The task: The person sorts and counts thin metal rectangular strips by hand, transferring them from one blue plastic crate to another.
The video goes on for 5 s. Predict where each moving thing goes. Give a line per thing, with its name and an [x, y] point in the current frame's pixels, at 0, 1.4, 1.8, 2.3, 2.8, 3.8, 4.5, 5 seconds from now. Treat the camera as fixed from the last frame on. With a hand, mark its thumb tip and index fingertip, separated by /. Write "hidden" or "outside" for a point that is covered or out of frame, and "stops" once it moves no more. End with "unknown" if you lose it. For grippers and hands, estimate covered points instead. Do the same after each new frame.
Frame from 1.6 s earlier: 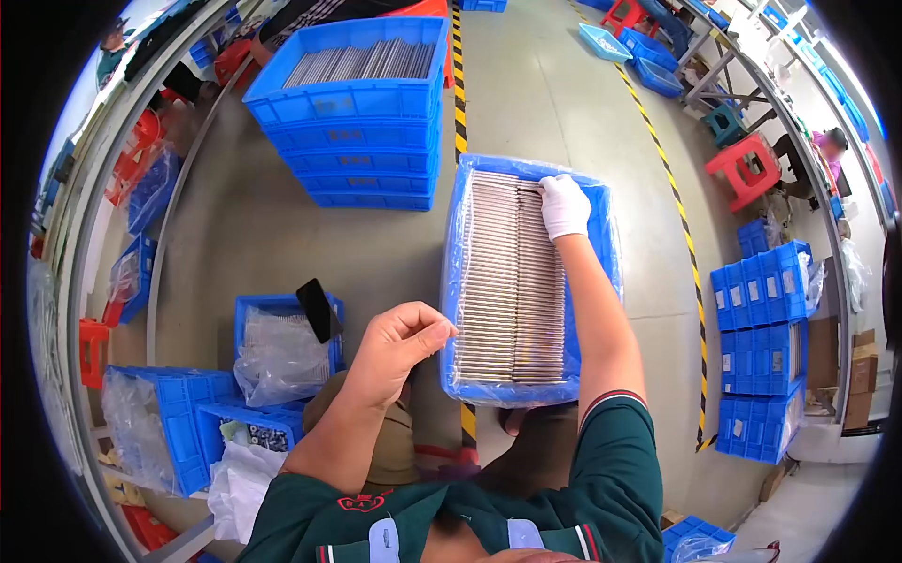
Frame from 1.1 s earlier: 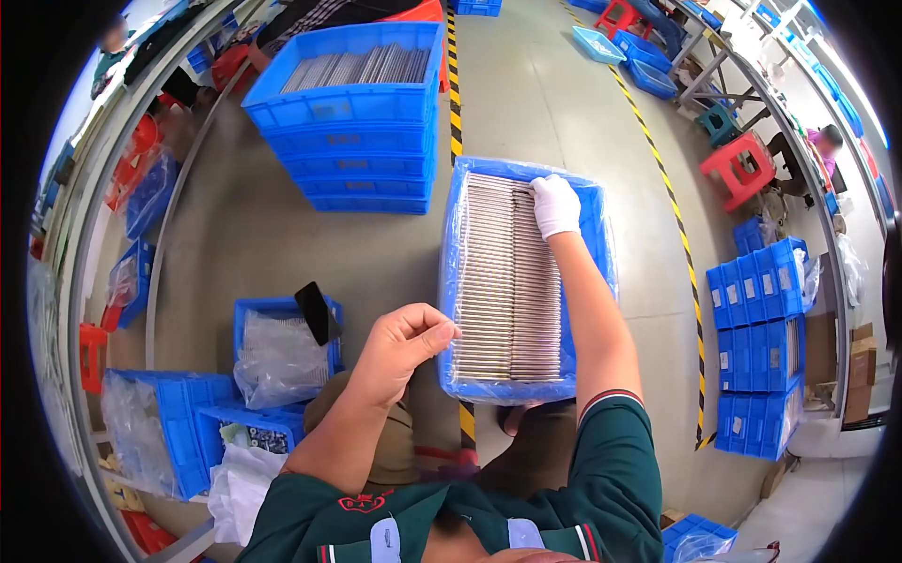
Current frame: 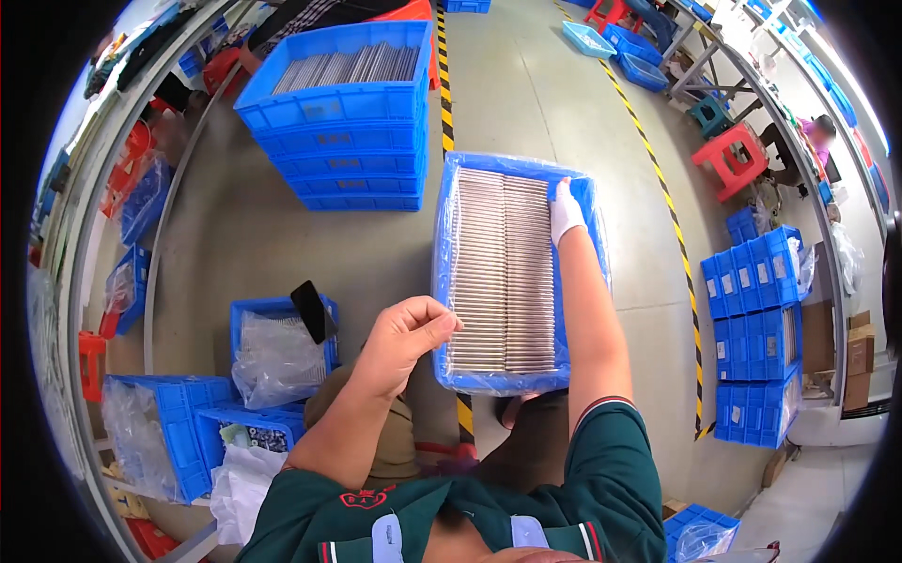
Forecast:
left hand: [451, 318]/[456, 325] [464, 290]/[467, 297] [461, 286]/[463, 293] [459, 291]/[459, 300] [460, 291]/[458, 299] [461, 290]/[460, 302] [466, 295]/[465, 304] [470, 308]/[470, 312]
right hand: [566, 175]/[541, 194] [551, 481]/[551, 483] [554, 493]/[548, 499] [542, 492]/[541, 496] [541, 491]/[539, 498] [532, 487]/[530, 491] [576, 480]/[575, 483] [562, 476]/[555, 481]

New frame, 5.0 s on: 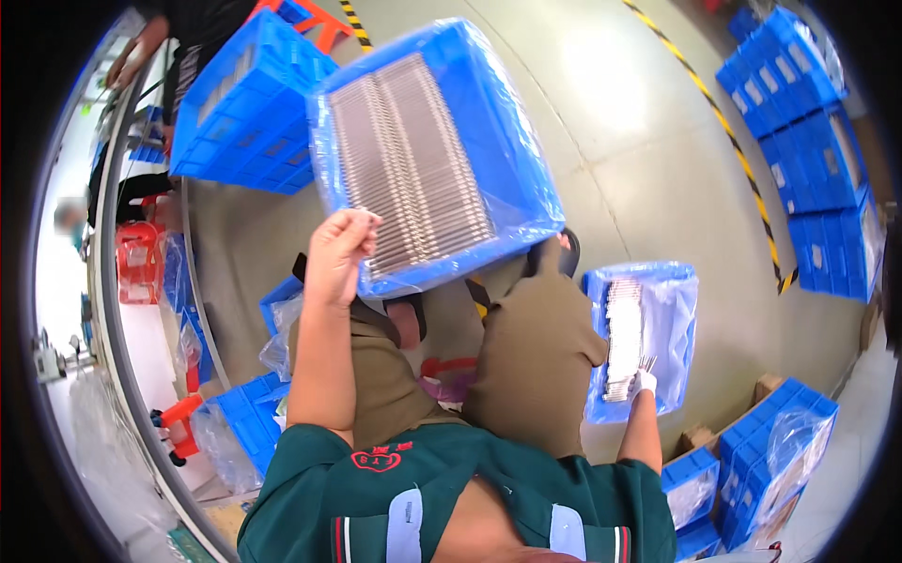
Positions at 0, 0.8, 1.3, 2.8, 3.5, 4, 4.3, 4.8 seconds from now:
bundle of thin metal strips: [647, 367] [414, 79] [375, 192] [363, 194] [370, 209] stops
left hand: [363, 215]/[372, 219] [315, 190]/[331, 197] [315, 203]/[331, 206] [313, 211]/[322, 217] [311, 215]/[321, 218] [329, 225]/[334, 226] [331, 230]/[336, 233] [324, 220]/[337, 215]
right hand: [639, 364]/[631, 372] [414, 99]/[415, 116] [373, 215]/[377, 213] [359, 212]/[370, 212] [367, 229]/[380, 225] [366, 237]/[380, 225] [368, 238]/[382, 226] [366, 230]/[381, 220]

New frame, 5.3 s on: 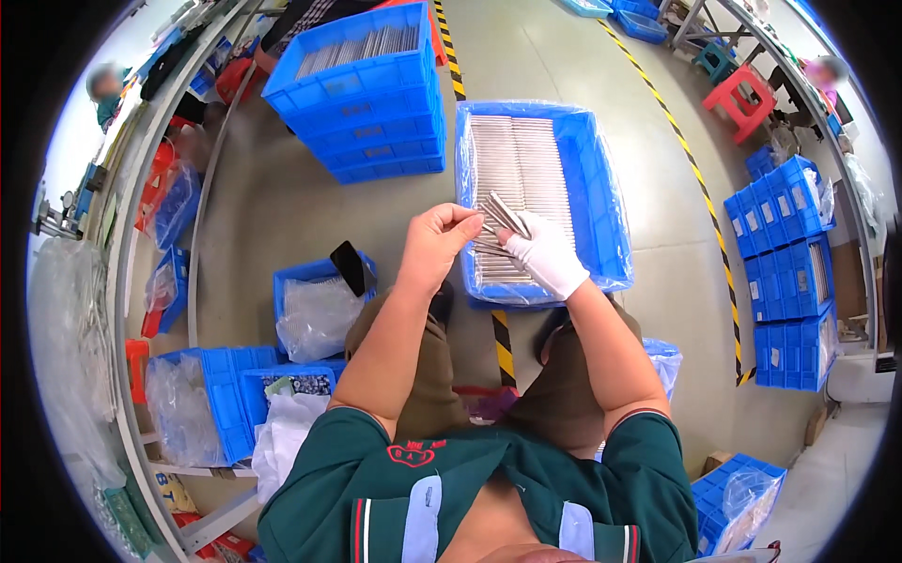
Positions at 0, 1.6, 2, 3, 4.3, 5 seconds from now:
bundle of thin metal strips: [505, 224] [495, 241] [491, 247] [486, 257] [521, 197] [508, 225]
left hand: [477, 218]/[480, 218] [462, 216]/[464, 216] [466, 221]/[469, 222] [465, 219]/[466, 220] [489, 202]/[507, 201] [491, 206]/[505, 215]
right hand: [501, 233]/[503, 231] [497, 235]/[500, 254] [491, 242]/[493, 262] [484, 256]/[485, 271] [494, 207]/[496, 208] [528, 181]/[515, 200]

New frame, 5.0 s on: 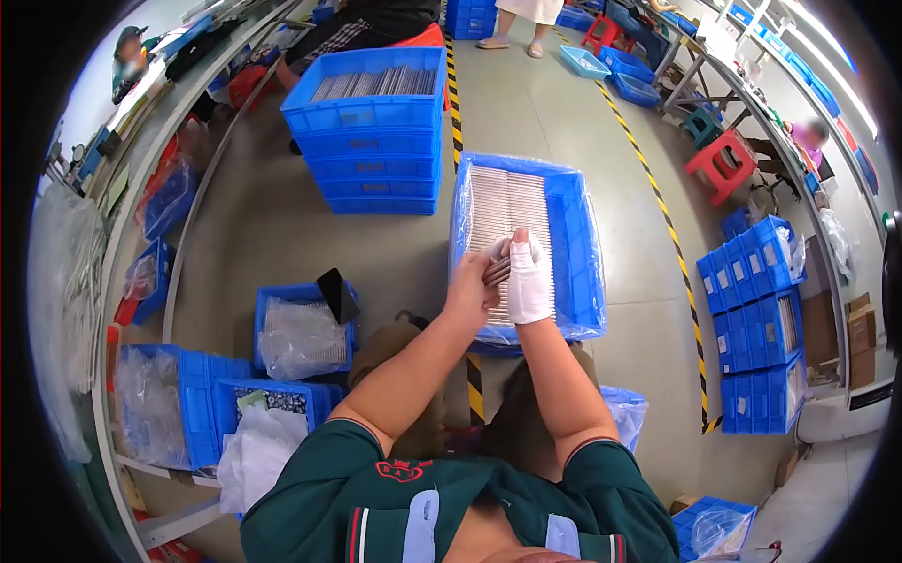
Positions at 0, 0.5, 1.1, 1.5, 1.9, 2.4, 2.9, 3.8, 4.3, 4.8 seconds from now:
bundle of thin metal strips: [498, 270] [481, 303] [543, 249] [523, 254] [515, 261] [514, 257] [507, 265] [503, 270] [501, 274] [497, 276]
left hand: [483, 252]/[495, 261] [498, 262]/[491, 265] [468, 234]/[473, 249] [481, 241]/[483, 254] [482, 252]/[482, 258] [479, 254]/[486, 258] [479, 263]/[486, 264] [480, 259]/[476, 265] stops
right hand: [521, 231]/[508, 248] [472, 304]/[461, 312] [541, 242]/[526, 260] [514, 264]/[513, 264] [506, 271]/[507, 269] [505, 262]/[505, 258] [501, 271]/[499, 263] [494, 279]/[494, 274] [492, 281]/[497, 274] [488, 286]/[493, 287]

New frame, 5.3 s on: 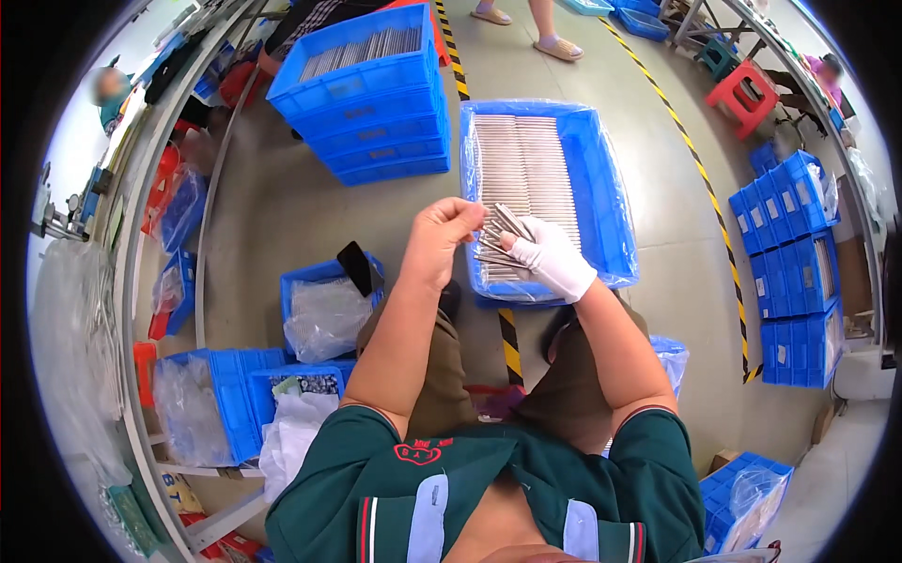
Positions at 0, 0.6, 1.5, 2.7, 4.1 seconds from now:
bundle of thin metal strips: [505, 234] [508, 233] [505, 237] [504, 242] [500, 256]
left hand: [480, 206]/[481, 212] [489, 214]/[489, 219] [483, 208]/[485, 216] [488, 223]/[487, 228] [485, 225]/[483, 228]
right hand: [503, 237]/[506, 244] [505, 232]/[517, 231] [505, 233]/[501, 244] [501, 239]/[500, 244] [495, 247]/[492, 268]

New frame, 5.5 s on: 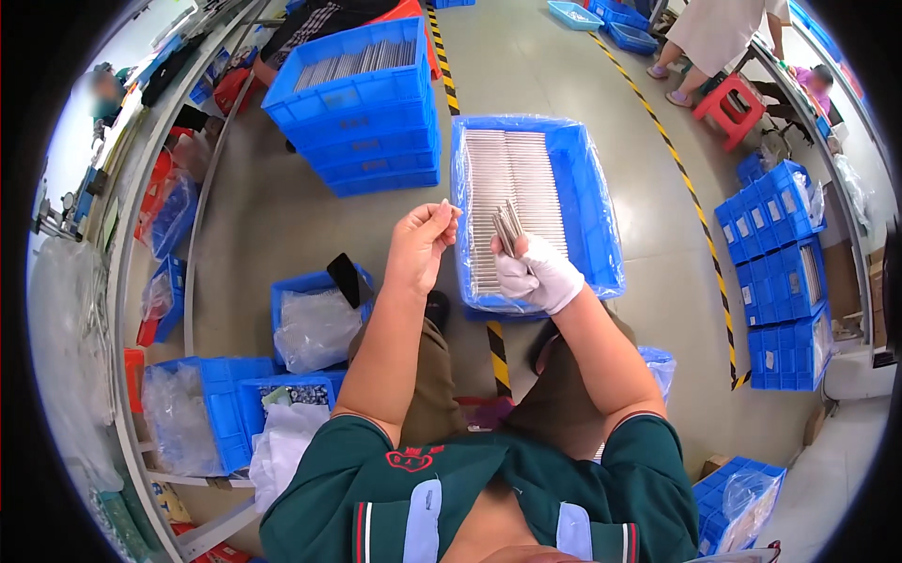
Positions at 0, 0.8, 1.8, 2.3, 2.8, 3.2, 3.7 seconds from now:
bundle of thin metal strips: [509, 232] [517, 236] [486, 249] [524, 222] [519, 224] [513, 229] [507, 234]
left hand: [445, 206]/[454, 212] [496, 229]/[512, 227] [448, 200]/[454, 209] [473, 212]/[480, 229] [490, 231]/[490, 240] [474, 223]/[476, 232] [478, 228]/[477, 236]
right hand: [516, 233]/[499, 252] [518, 201]/[520, 212] [485, 252]/[477, 272] [515, 228]/[511, 236] [512, 234]/[511, 226] [504, 242]/[504, 236] [501, 245]/[502, 237]

